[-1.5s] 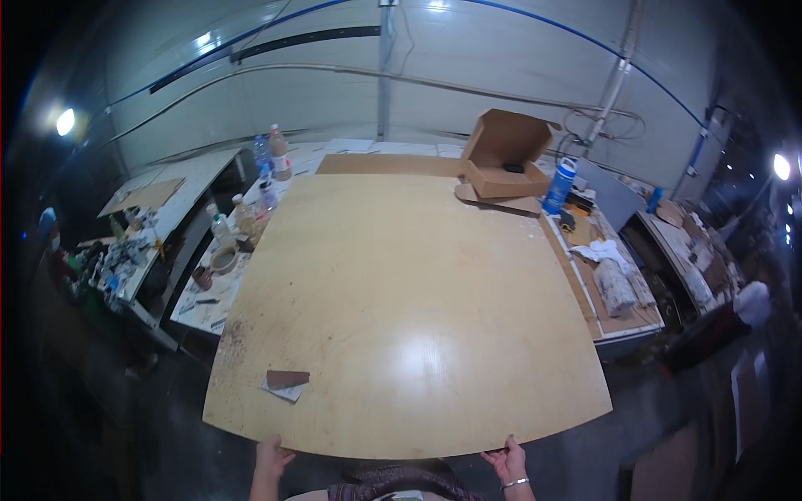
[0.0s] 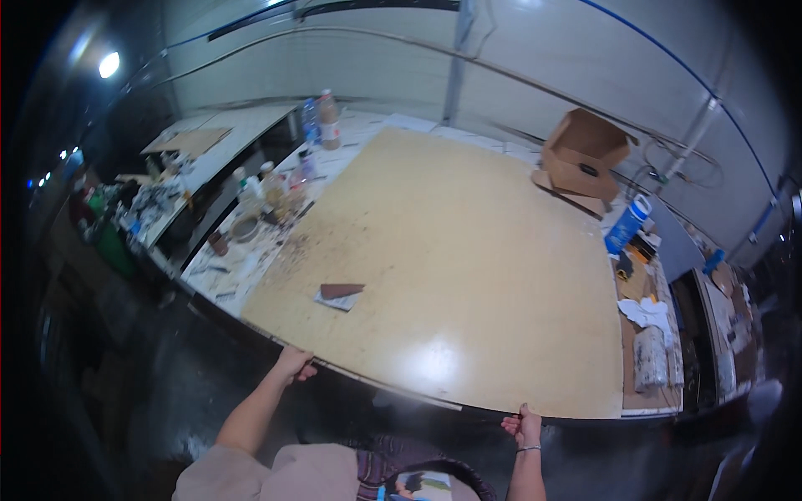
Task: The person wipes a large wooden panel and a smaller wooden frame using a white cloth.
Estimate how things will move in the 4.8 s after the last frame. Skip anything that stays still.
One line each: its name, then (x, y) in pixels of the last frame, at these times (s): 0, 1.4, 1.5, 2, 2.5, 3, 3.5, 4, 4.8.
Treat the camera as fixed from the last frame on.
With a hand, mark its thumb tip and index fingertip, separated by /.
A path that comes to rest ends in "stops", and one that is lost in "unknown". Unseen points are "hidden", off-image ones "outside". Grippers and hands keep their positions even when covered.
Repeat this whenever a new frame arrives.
folded brown sandpaper: (340, 293) (387, 309) (429, 330) (433, 341) (438, 297) (445, 265) (582, 235) stops
left hand: (313, 355)/(312, 357) (383, 310)/(387, 306) (422, 332)/(426, 329) (417, 340)/(421, 340) (363, 321)/(362, 321) (359, 335)/(362, 329) (351, 335)/(350, 337) (356, 323)/(356, 326) (220, 283)/(220, 277)
right hand: (525, 402)/(514, 412) (501, 383)/(506, 393) (495, 382)/(500, 391) (422, 339)/(430, 328) (434, 278)/(429, 277) (446, 240)/(443, 246) (587, 228)/(585, 231) (463, 304)/(467, 300) (390, 348)/(394, 340)

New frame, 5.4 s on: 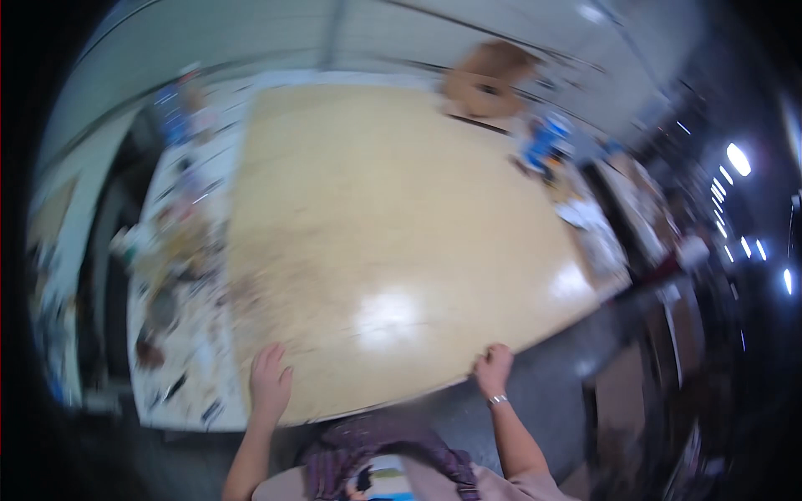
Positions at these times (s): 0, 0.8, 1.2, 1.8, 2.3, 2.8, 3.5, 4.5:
large light wooden panel: (382, 219) (418, 237) (391, 210) (358, 217) (413, 207) (420, 206) (447, 215) (463, 197)
left hand: (289, 372)/(281, 352) (402, 350)/(394, 332) (403, 351)/(400, 333) (388, 366)/(382, 350) (390, 354)/(383, 336) (384, 355)/(378, 337) (413, 323)/(407, 317) (555, 240)/(556, 238)
right hand: (484, 357)/(489, 352) (558, 257)/(566, 257) (568, 246)/(569, 243) (553, 237)/(557, 237) (548, 239)/(563, 240) (553, 237)/(566, 246) (549, 237)/(558, 245) (552, 245)/(559, 246)

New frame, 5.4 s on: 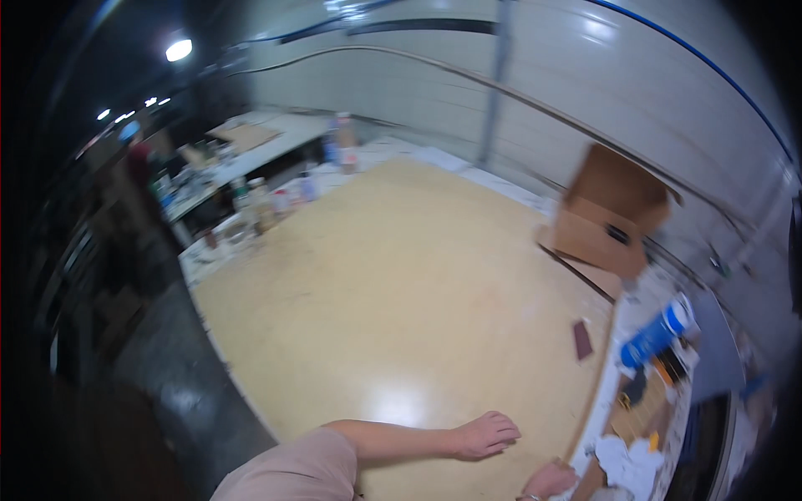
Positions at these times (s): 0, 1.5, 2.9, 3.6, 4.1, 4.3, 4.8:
large light wooden panel: (414, 307) (386, 286) (421, 308) stops
dark metal scraper blade: (199, 261) (199, 261) (199, 261) (199, 261) (209, 266) (206, 265) (217, 266)
left hand: (504, 445)/(515, 435) (224, 289)/(217, 289) (218, 443)/(237, 430) (187, 322)/(188, 320) (207, 270)/(210, 266) (204, 269)/(203, 265) (214, 273)/(216, 272)
right hand: (560, 464)/(562, 470) (571, 443)/(578, 445) (302, 409)/(291, 398) (237, 384)/(237, 388) (265, 376)/(265, 377) (262, 375)/(262, 375) (296, 401)/(300, 399)

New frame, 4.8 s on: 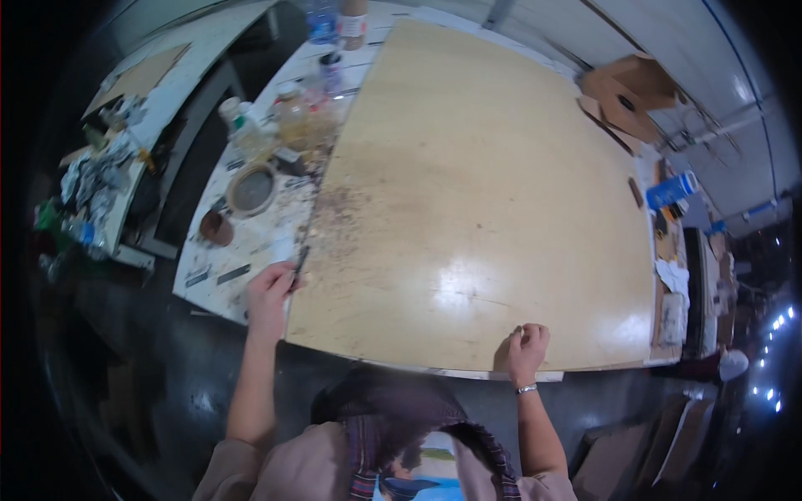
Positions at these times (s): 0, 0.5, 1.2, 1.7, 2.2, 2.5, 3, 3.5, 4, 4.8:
large light wooden panel: (476, 182) (476, 182) (466, 162) (464, 164) (450, 175) (458, 188) stops
dark metal scraper blade: (299, 264) (292, 266) (289, 264) (288, 280) (278, 285) (327, 261) (335, 227) hidden hidden (395, 150)
left hand: (290, 278)/(292, 272) (290, 276)/(286, 277) (279, 274)/(278, 276) (280, 292)/(280, 294) (273, 301)/(271, 300) (316, 272)/(319, 268) (326, 235)/(327, 223) (396, 304)/(393, 307) (381, 242)/(379, 246) (385, 162)/(382, 163)
right hand: (519, 333)/(523, 329) (622, 310)/(626, 312) (641, 290)/(643, 302) (642, 294)/(643, 301) (638, 295)/(642, 303) (611, 285)/(618, 282) (560, 285)/(575, 276) (565, 292)/(579, 284) stops

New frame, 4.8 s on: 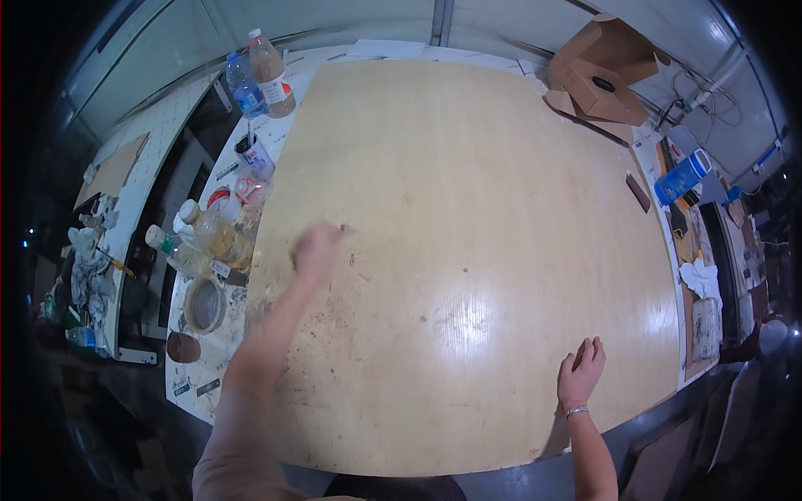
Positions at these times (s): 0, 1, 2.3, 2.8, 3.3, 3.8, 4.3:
dark metal scraper blade: (343, 232) (334, 225) hidden (541, 332) (554, 354) (567, 377) (579, 401)
left hand: (337, 247)/(334, 247) (331, 225)/(329, 223) (470, 283)/(470, 281) (526, 300)/(524, 299) (520, 410)/(518, 407) (531, 446)/(530, 447) (559, 385)/(556, 382)
right hand: (573, 357)/(590, 339) (575, 359)/(589, 341) (571, 359)/(586, 342) (571, 357)/(587, 343) (575, 357)/(592, 342) (608, 469)/(618, 462) outside

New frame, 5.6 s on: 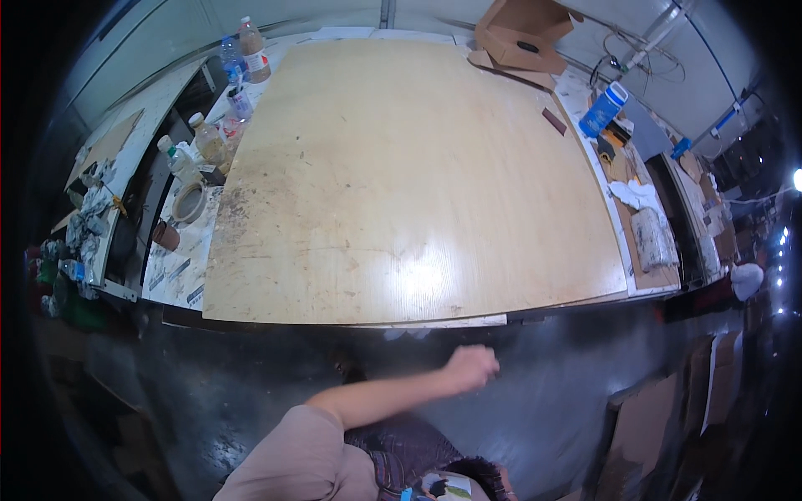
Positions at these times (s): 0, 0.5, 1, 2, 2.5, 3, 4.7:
white cloth: (635, 195) (635, 195) (635, 195) (635, 195) (635, 195) (645, 179) (456, 189)
left hand: (486, 374)/(490, 370) (304, 249)/(308, 236) (291, 252)/(334, 233) (441, 252)/(429, 236) (486, 279)/(486, 257) (494, 276)/(495, 256) (301, 453)/(299, 449)
right hand: (485, 461)/(481, 465) (471, 409)/(472, 408) (386, 224)/(375, 231) (504, 217)/(502, 225) (625, 224)/(629, 215) (651, 172)/(652, 172) (228, 314)/(227, 307)

